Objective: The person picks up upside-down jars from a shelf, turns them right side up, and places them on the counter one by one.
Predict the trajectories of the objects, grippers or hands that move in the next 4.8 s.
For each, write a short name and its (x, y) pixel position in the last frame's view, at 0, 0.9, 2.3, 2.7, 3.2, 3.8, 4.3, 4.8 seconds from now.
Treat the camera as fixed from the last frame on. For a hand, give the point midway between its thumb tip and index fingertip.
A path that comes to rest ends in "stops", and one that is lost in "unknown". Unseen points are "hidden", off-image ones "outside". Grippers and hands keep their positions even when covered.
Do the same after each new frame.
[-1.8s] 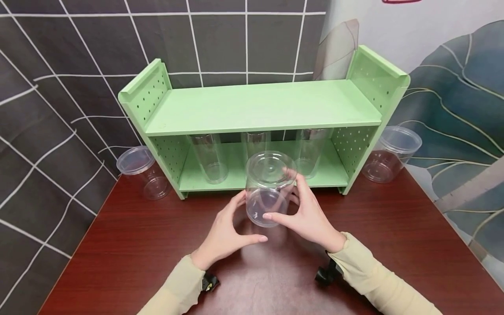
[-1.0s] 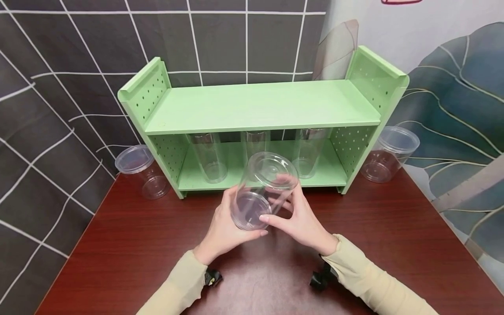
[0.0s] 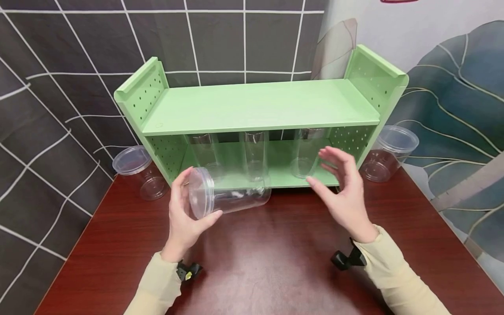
wide clear plastic jar with lid: (228, 190) (175, 194) (134, 195) stops
left hand: (208, 191) (166, 191) (121, 184) (116, 184) (106, 174) (139, 174) (176, 179) (197, 178)
right hand: (323, 165) (387, 125) (378, 126) stops

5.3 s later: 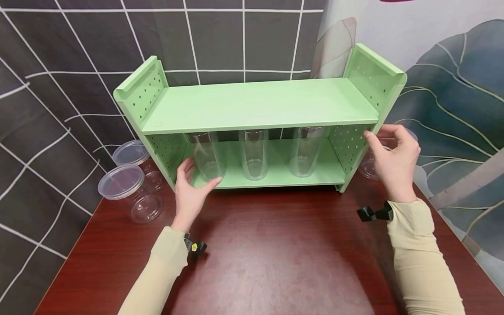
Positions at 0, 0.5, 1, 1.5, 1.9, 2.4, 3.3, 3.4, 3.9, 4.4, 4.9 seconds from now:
slim clear plastic jar with lid: (206, 156) (205, 157) (204, 158) (200, 159) (198, 160) (201, 164) (237, 174) (241, 175) (264, 193) (268, 205) (267, 208)
left hand: (207, 168) (207, 161) (206, 164) (204, 169) (204, 172) (206, 177) (229, 188) (232, 188) (253, 200) (264, 208) (266, 210)
right hand: (377, 130) (376, 130) (376, 130) (376, 130) (376, 130) (376, 129) (381, 128) (375, 130) (301, 177) (279, 203) (278, 207)

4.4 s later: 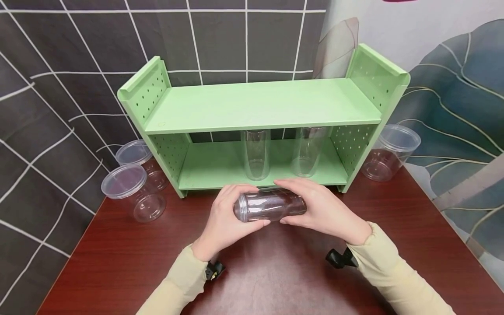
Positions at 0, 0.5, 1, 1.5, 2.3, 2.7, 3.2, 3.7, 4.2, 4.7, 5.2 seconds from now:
slim clear plastic jar with lid: (270, 205) (269, 208) (268, 204) (270, 202) (284, 197) (292, 193) (312, 179) (346, 167) (406, 146) (423, 153) (407, 172)
left hand: (266, 208) (268, 210) (257, 199) (193, 164) (161, 150) (160, 148) (157, 147) stops
right hand: (281, 203) (279, 207) (279, 207) (281, 206) (292, 202) (300, 197) (319, 188) (354, 176) (401, 152) (423, 157) (412, 173)

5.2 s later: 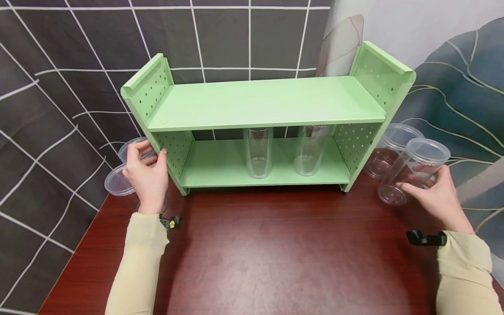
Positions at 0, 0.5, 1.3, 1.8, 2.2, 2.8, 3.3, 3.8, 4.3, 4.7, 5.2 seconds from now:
right hand: (416, 173) (413, 177) (447, 141) (416, 138) (375, 146) (315, 168) (290, 176) (284, 158) (272, 142) (266, 138) (265, 141)

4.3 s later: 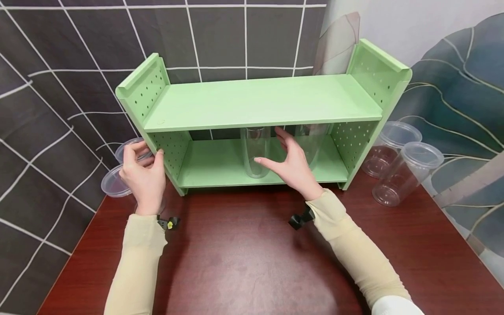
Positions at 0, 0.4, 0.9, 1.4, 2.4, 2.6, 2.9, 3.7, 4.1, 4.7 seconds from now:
slim clear plastic jar with lid: (256, 152) (257, 152) (257, 154) (263, 160) (254, 181) (254, 181) (249, 178) (181, 193) (164, 190) (160, 192)
left hand: (155, 145) (155, 145) (154, 145) (155, 145) (251, 202) (248, 203) (230, 196) (177, 183) (158, 182) (152, 185)
right hand: (269, 142) (263, 137) (262, 141) (270, 153) (267, 179) (269, 178) (281, 169) (388, 102) stops

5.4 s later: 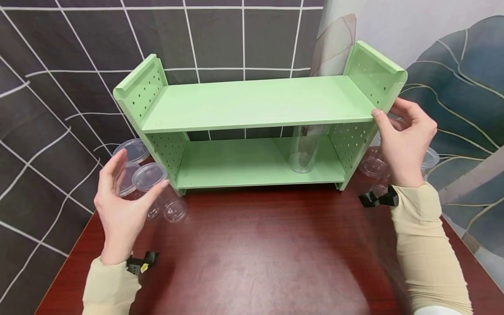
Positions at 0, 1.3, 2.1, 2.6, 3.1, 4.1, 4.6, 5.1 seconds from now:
slim clear plastic jar with lid: (306, 148) (306, 148) (305, 149) (302, 154) (288, 162) (278, 186) (272, 208) (274, 204)
left hand: (147, 167) (293, 168) (303, 152) (300, 164) (283, 177) (265, 194) (272, 208) (251, 188)
right hand: (386, 103) (387, 103) (387, 103) (386, 103) (387, 104) (319, 159) (283, 207) (282, 207)

